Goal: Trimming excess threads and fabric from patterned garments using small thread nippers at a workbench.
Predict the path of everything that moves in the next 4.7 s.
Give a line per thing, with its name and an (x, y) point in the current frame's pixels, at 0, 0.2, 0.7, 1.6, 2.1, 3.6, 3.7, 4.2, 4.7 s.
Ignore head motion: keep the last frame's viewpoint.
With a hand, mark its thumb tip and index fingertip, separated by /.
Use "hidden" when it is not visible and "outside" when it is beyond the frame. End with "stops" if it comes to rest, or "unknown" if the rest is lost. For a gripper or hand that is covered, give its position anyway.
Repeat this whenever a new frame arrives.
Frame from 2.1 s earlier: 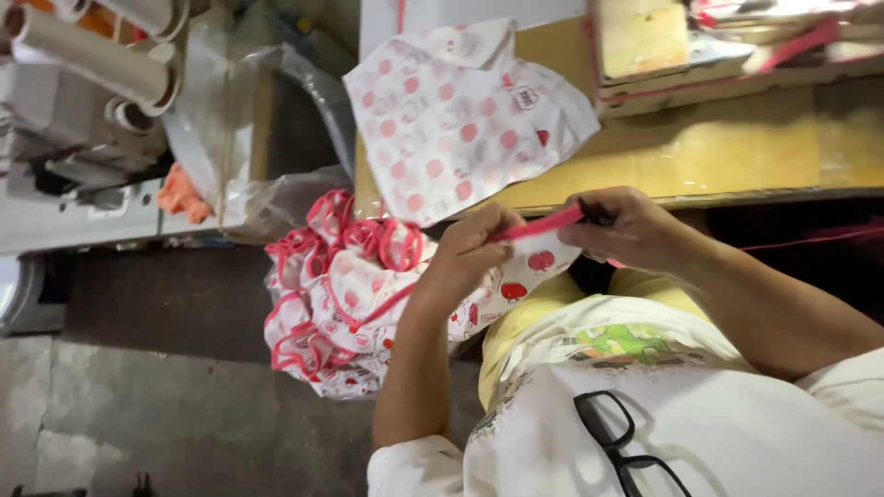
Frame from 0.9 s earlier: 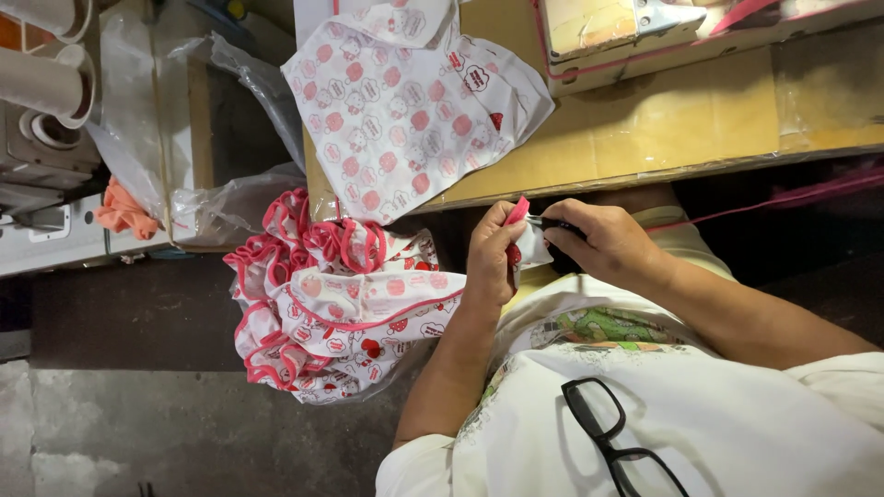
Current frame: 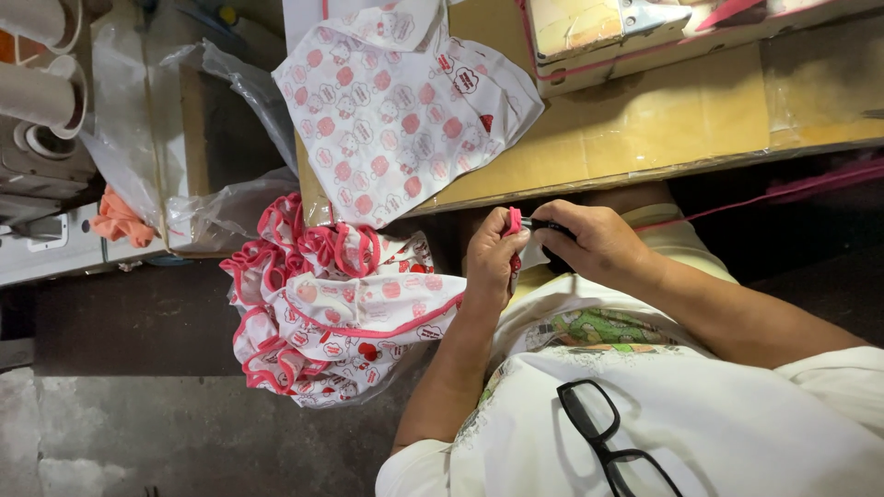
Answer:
black thread nippers: (543, 225) (544, 226) (544, 226) (542, 226) (541, 225) (587, 255) (591, 255) (594, 252) (590, 259)
left hand: (528, 232)/(522, 232) (527, 233)/(520, 236) (524, 237)/(516, 238) (521, 233)/(515, 232) (528, 239)/(520, 238) (549, 252)/(551, 250) (545, 246)/(547, 250) (544, 245)/(542, 244) (541, 242)/(549, 254)
right hand: (541, 234)/(534, 223) (538, 233)/(532, 222) (536, 235)/(530, 224) (538, 234)/(529, 221) (532, 236)/(526, 226) (563, 243)/(555, 243) (564, 245)/(560, 244) (565, 243)/(561, 241) (554, 249)/(554, 251)

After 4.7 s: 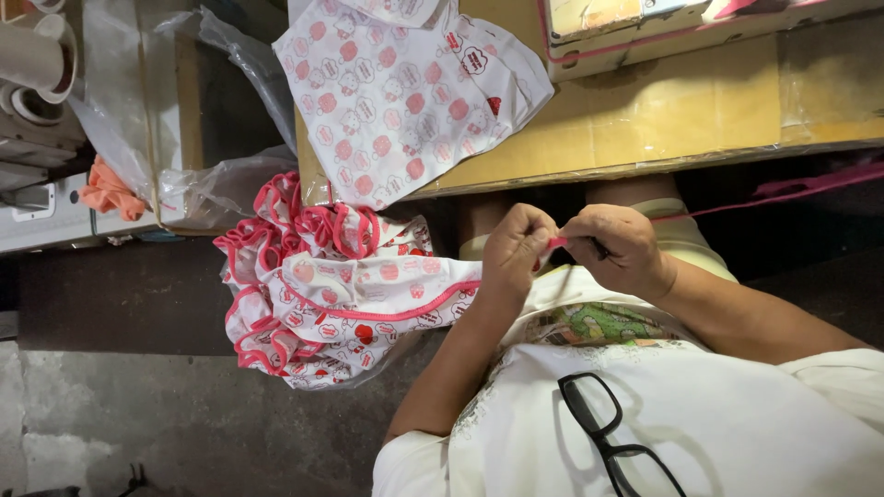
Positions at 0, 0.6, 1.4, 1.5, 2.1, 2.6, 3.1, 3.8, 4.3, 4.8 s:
black thread nippers: (597, 247) (598, 241) (599, 199) (592, 198) (551, 216) (547, 215) (550, 217) (551, 215) (551, 220) (548, 223)
left hand: (548, 227)/(555, 240) (553, 230)/(554, 236) (545, 243)/(549, 239) (546, 240)/(552, 237) (523, 219)/(525, 214) (535, 227)/(532, 227) (537, 231)/(535, 234) (535, 224)/(529, 230) (538, 228)/(530, 235) (539, 232)/(531, 238)
right hand: (560, 236)/(560, 238) (563, 230)/(561, 233) (567, 209)/(571, 209) (561, 199)/(563, 200) (551, 226)/(543, 208) (545, 224)/(539, 208) (545, 223)/(537, 211) (550, 223)/(540, 210) (549, 228)/(539, 214) (544, 228)/(534, 219)

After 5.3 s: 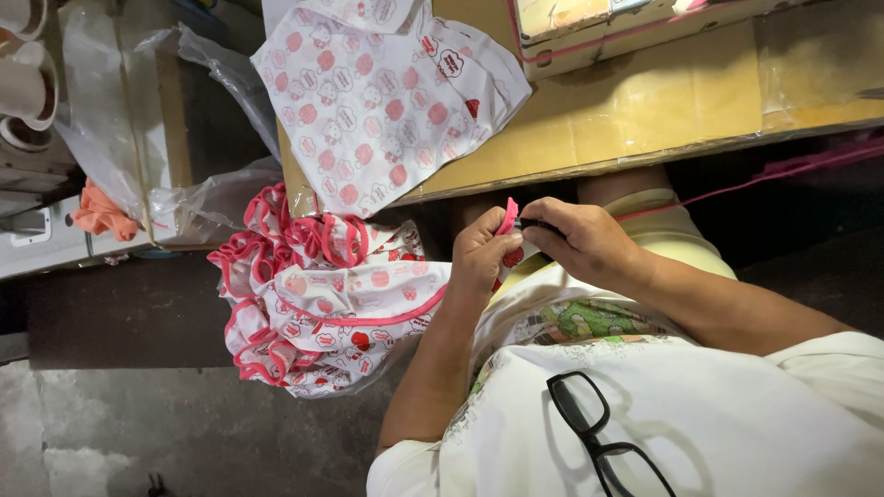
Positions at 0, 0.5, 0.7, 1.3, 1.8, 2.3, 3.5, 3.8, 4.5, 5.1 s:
black thread nippers: (533, 224) (537, 221) (539, 221) (553, 226) (594, 265) (580, 264) (586, 246) (584, 247) (573, 238) (527, 214)
left hand: (521, 237)/(516, 242) (515, 233)/(513, 232) (522, 237)/(518, 240) (510, 238)/(513, 247) (531, 276)/(519, 246) (532, 243)/(533, 250) (500, 231)/(508, 249) (533, 239)/(533, 247) (510, 234)/(509, 244) (421, 327)/(427, 308)
right hand: (527, 232)/(521, 221) (533, 226)/(525, 218) (532, 225)/(526, 217) (536, 255)/(549, 217) (552, 252)/(548, 245) (541, 246)/(541, 246) (544, 234)/(544, 238) (541, 237)/(543, 240) (536, 233)/(536, 233) (497, 204)/(500, 208)

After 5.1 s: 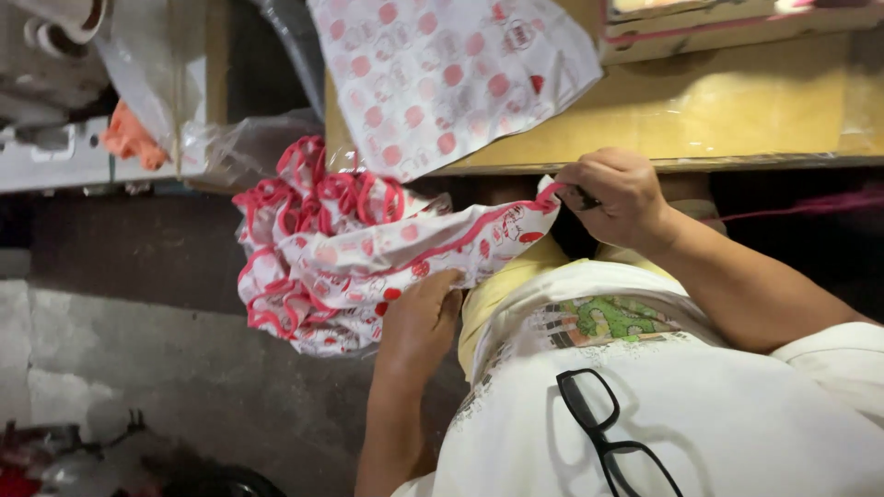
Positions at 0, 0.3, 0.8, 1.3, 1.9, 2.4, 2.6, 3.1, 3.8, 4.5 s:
black thread nippers: (586, 197) (627, 126) (633, 158) (629, 190) (627, 248) (695, 101) (641, 134) (535, 201) (430, 267) (451, 276)
white patterned garment with pink trim: (431, 250) (445, 234) (428, 244) (429, 253) (408, 274) (469, 226) (463, 177) (473, 164) (472, 169) (483, 159)
left hand: (456, 296)/(462, 278) (426, 341)/(437, 352) (504, 268)/(505, 273) (491, 273)/(494, 284) (544, 275)/(529, 294) (448, 281)/(446, 283) (387, 257)/(374, 231) (374, 241)/(373, 240) (389, 265)/(385, 265) (391, 270)/(399, 277)
right hand: (555, 183)/(558, 187) (602, 116)/(606, 121) (596, 148)/(596, 154) (584, 183)/(588, 181) (576, 240)/(580, 239) (641, 91)/(654, 96) (605, 28)/(626, 21) (446, 239)/(439, 237) (405, 250)/(413, 258) (423, 262)/(427, 271)

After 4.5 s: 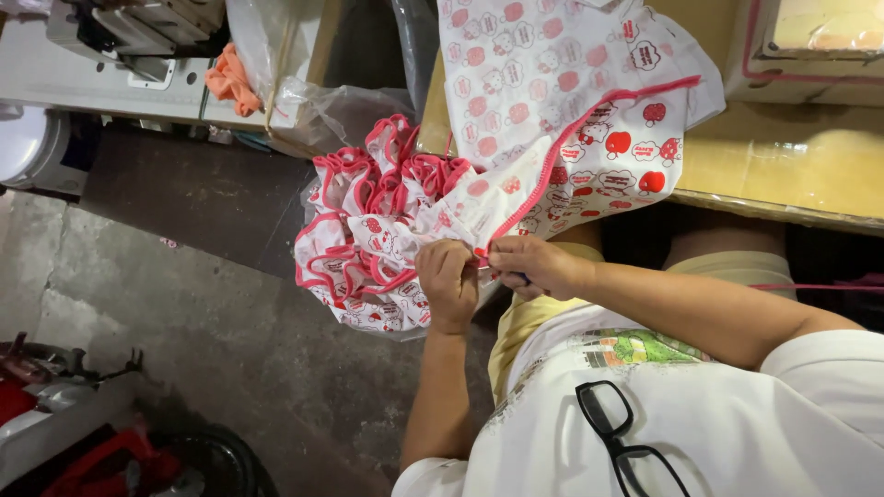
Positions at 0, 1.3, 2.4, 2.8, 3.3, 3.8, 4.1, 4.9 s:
black thread nippers: (517, 276) (711, 104) (645, 170) (641, 168) (638, 177) (644, 170) (638, 179) (640, 168)
white patterned garment with pink trim: (580, 166) (506, 194) (504, 196) (501, 200) (510, 193) (516, 190) (502, 196) (497, 201)
left hand: (465, 256)/(470, 264) (631, 149)/(637, 156) (632, 167)/(633, 163) (633, 187)/(628, 191) (638, 173)/(630, 170) (653, 183)/(649, 172) (623, 183)/(619, 167) (620, 189)/(619, 179)
right hand: (492, 256)/(493, 266) (691, 120)/(698, 131) (637, 177)/(631, 166) (636, 174)/(631, 167) (630, 180)/(632, 170) (636, 174)/(631, 168) (632, 186)/(628, 175) (639, 177)/(638, 164)

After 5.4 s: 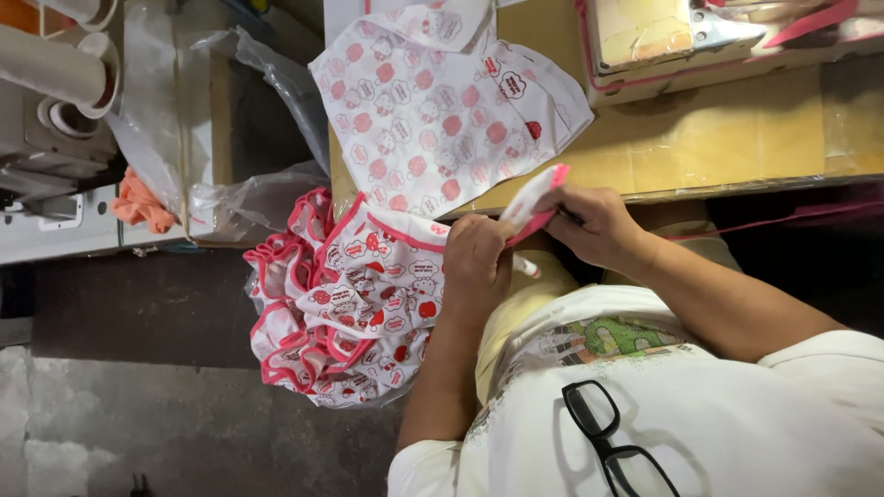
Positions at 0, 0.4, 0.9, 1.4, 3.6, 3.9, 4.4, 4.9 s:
black thread nippers: (570, 217) (579, 251) (572, 260) (578, 249) hidden (583, 108) (593, 24) (510, 158)
white patterned garment with pink trim: (407, 262) (405, 267) (417, 270) (414, 269) (460, 224) (461, 218) (506, 172) (481, 206)
left hand: (510, 234)/(515, 233) (526, 251)/(521, 243) (540, 246)/(534, 248) (504, 237)/(510, 243) (452, 219)/(457, 204) (374, 249)/(382, 256) (441, 174)/(452, 171) (454, 203)/(468, 202)
right hand: (547, 220)/(539, 210) (551, 239)/(548, 229) (552, 243)/(544, 233) (558, 232)/(551, 227) (553, 117)/(549, 103) (561, 102)/(553, 108) (588, 28)/outside (503, 184)/(493, 172)

